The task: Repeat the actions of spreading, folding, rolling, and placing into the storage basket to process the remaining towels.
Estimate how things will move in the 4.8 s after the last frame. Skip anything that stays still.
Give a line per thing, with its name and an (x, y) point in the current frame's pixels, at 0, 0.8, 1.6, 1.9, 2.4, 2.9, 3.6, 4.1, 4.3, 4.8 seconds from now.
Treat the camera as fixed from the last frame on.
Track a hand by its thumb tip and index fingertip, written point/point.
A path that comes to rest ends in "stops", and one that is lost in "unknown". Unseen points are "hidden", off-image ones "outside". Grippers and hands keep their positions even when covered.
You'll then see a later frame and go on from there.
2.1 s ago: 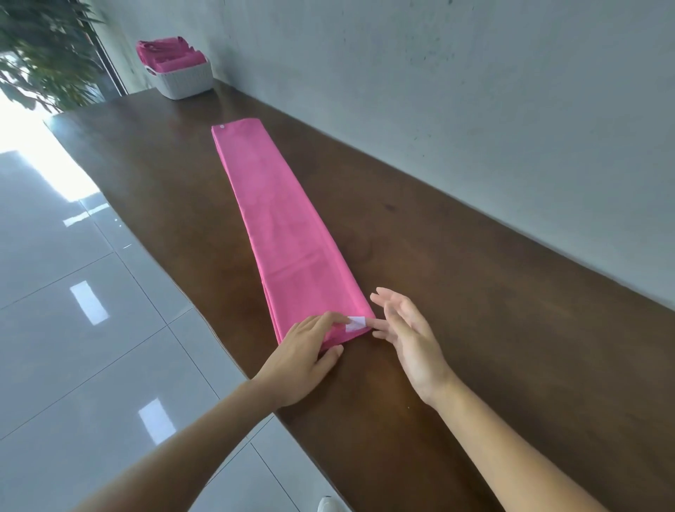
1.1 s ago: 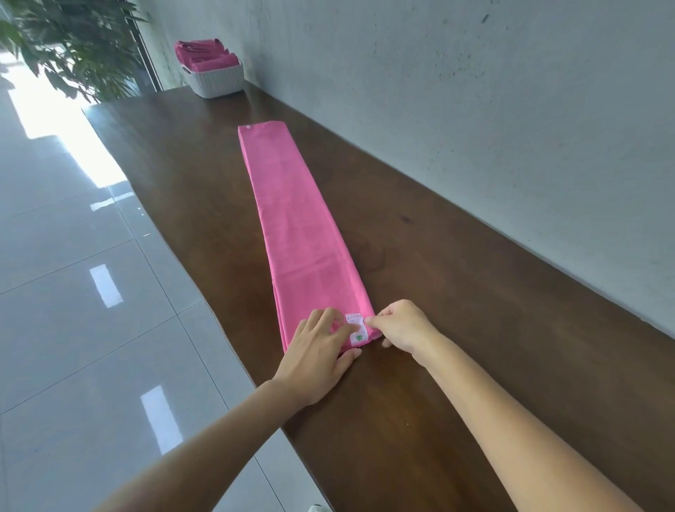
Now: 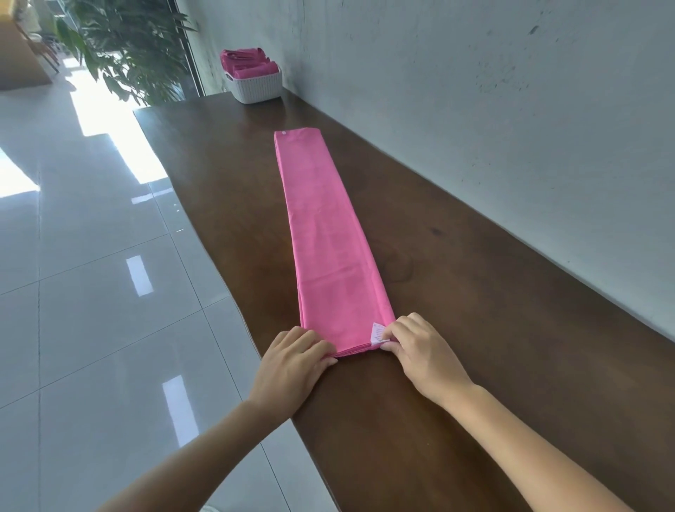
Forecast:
left hand: (334, 354)/(331, 353) (310, 356)/(311, 362) (308, 351)/(296, 362) (308, 333)/(290, 354) (305, 342)/(296, 348) (312, 337)/(300, 341) (303, 332)/(297, 341) (300, 324)/(299, 327) (297, 319)/(292, 330) (296, 329)/(290, 332)
right hand: (382, 345)/(387, 343) (379, 348)/(374, 353) (372, 341)/(373, 349) (370, 332)/(382, 333) (379, 339)/(383, 345) (379, 331)/(381, 332) (374, 329)/(380, 338) (367, 323)/(371, 327) (366, 319)/(378, 323) (365, 317)/(373, 326)

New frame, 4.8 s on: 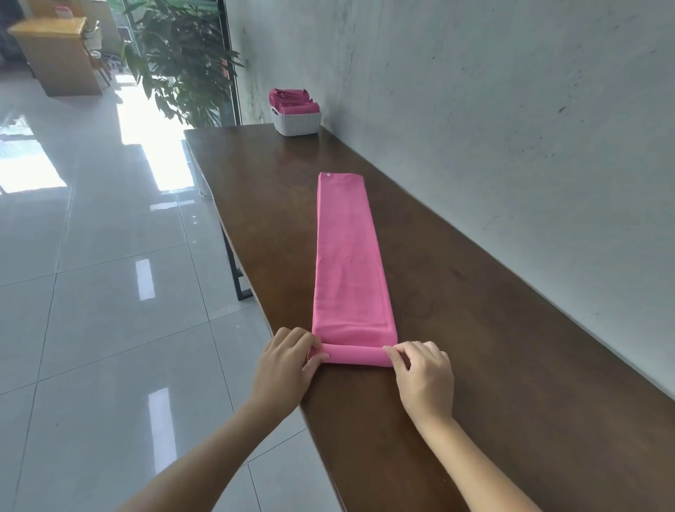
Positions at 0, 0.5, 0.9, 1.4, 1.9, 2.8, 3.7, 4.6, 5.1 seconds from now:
pink towel: (350, 274) (349, 270) (348, 273) (349, 271) (349, 267) (345, 281) (346, 286) stops
left hand: (324, 350)/(317, 352) (326, 356)/(320, 338) (321, 341)/(312, 347) (324, 335)/(318, 336) (326, 334)/(319, 328) (313, 333)/(314, 333) (322, 334)/(305, 350) (314, 322)/(313, 329) (313, 322)/(314, 329)
right hand: (389, 346)/(395, 356) (386, 362)/(392, 340) (391, 348)/(397, 355) (389, 327)/(394, 338) (388, 332)/(400, 337) (382, 337)/(395, 356) (384, 339)/(385, 351) (382, 330)/(383, 337) (382, 324)/(390, 347)

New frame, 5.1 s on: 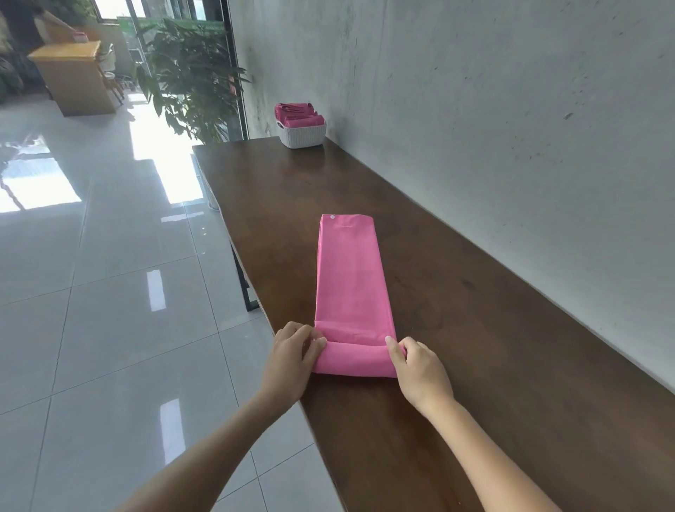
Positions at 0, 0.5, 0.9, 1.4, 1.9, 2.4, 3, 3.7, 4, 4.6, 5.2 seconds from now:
pink towel: (352, 301) (351, 299) (349, 309) (348, 306) (349, 316) (345, 323) (344, 327) (341, 332) (343, 335) (343, 328) (341, 339)
left hand: (321, 337)/(322, 343) (323, 339)/(314, 348) (322, 339)/(301, 367) (323, 351)/(312, 338) (321, 349)/(306, 355) (317, 350)/(307, 353) (319, 348)/(309, 359) (307, 349)/(304, 353) (305, 336)/(301, 361) (310, 324)/(302, 338) (303, 329)/(302, 360)
right hand: (391, 338)/(400, 361) (389, 325)/(397, 341) (389, 351)/(388, 358) (385, 331)/(394, 349) (389, 334)/(395, 359) (382, 347)/(388, 365) (379, 335)/(393, 355) (378, 334)/(389, 370) (379, 333)/(388, 360) (380, 328)/(382, 353) (385, 327)/(389, 346)

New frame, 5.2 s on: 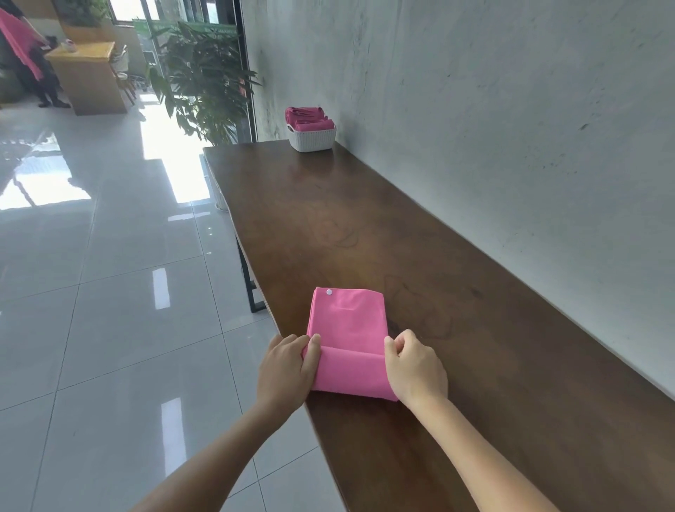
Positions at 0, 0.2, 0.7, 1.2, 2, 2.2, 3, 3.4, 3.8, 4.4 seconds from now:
pink towel: (349, 346) (346, 346) (348, 357) (348, 359) (349, 373) (349, 373) (351, 354) (357, 338) (356, 339) (222, 327)
left hand: (312, 335)/(310, 366) (313, 332)/(306, 367) (314, 355)/(313, 346) (311, 337)/(307, 366) (315, 353)/(317, 355) (313, 345)/(313, 365) (332, 335)/(328, 333) (367, 362)/(342, 318) (367, 362)/(354, 307) (238, 294)/(244, 287)
right hand: (394, 335)/(398, 354) (381, 344)/(388, 354) (381, 343)/(390, 365) (382, 340)/(393, 361) (381, 338)/(394, 372) (375, 331)/(392, 367) (378, 323)/(384, 346) (379, 300)/(379, 331) (396, 294)/(376, 330) (265, 250)/(251, 298)

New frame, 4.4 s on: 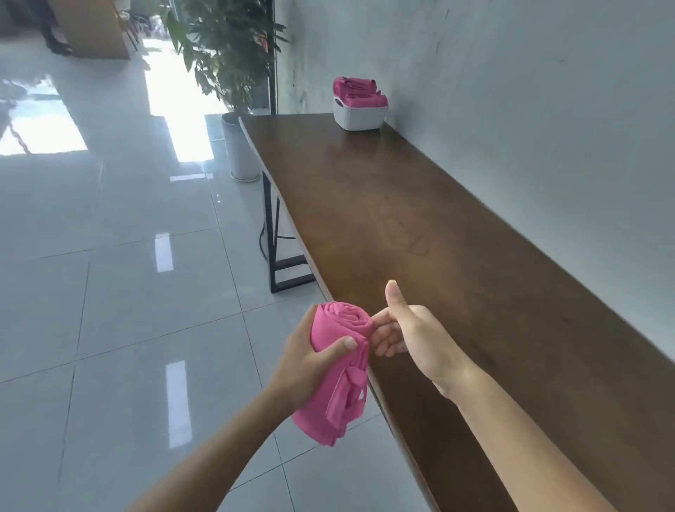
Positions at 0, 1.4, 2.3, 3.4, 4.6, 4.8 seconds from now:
pink towel: (334, 372) (228, 186) (242, 156) (213, 110) (299, 92) (311, 84)
left hand: (361, 337)/(348, 318) (239, 158)/(228, 163) (259, 128)/(255, 134) (210, 114)/(221, 103) (288, 98)/(305, 85) (302, 90)/(317, 79)
right hand: (392, 285)/(361, 334) (282, 166)/(277, 160) (280, 131)/(286, 123) (224, 87)/(232, 100) (321, 68)/(322, 84) (331, 60)/(337, 75)

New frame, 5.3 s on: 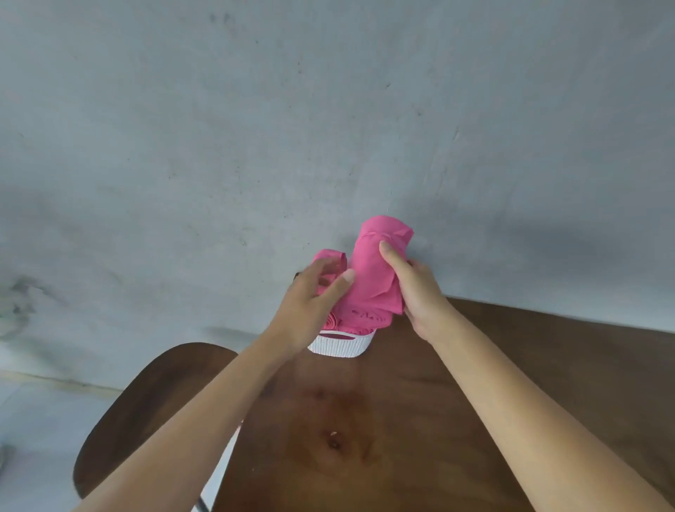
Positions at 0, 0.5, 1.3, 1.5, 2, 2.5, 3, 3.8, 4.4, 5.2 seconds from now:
pink towel: (378, 266) (351, 263) (355, 304) (365, 342) outside outside outside outside outside outside
white plastic basket: (343, 334) (343, 334) (346, 366) (352, 399) outside outside outside stops
rolled pink towel: (328, 283) (328, 283) (327, 317) (333, 347) (367, 471) outside outside outside outside outside
rolled pink towel: (364, 320) (364, 320) (364, 320) (364, 320) (364, 320) (364, 320) (364, 320) (364, 320) (364, 320) (407, 451)
left hand: (351, 272)/(351, 264) (306, 272)/(298, 269) (326, 307)/(325, 321) (332, 337)/(328, 344) (368, 457)/(349, 440) outside/(351, 493) outside/(352, 457) (300, 506)/(249, 467) outside/(352, 461) outside/(365, 491)
right hand: (375, 244)/(374, 260) (354, 252)/(361, 268) (368, 288)/(366, 309) (382, 318)/(376, 334) (438, 439)/(423, 432) outside/(462, 510) (533, 509)/(524, 499) outside/(521, 511) (456, 484)/(466, 475) (414, 490)/(466, 428)

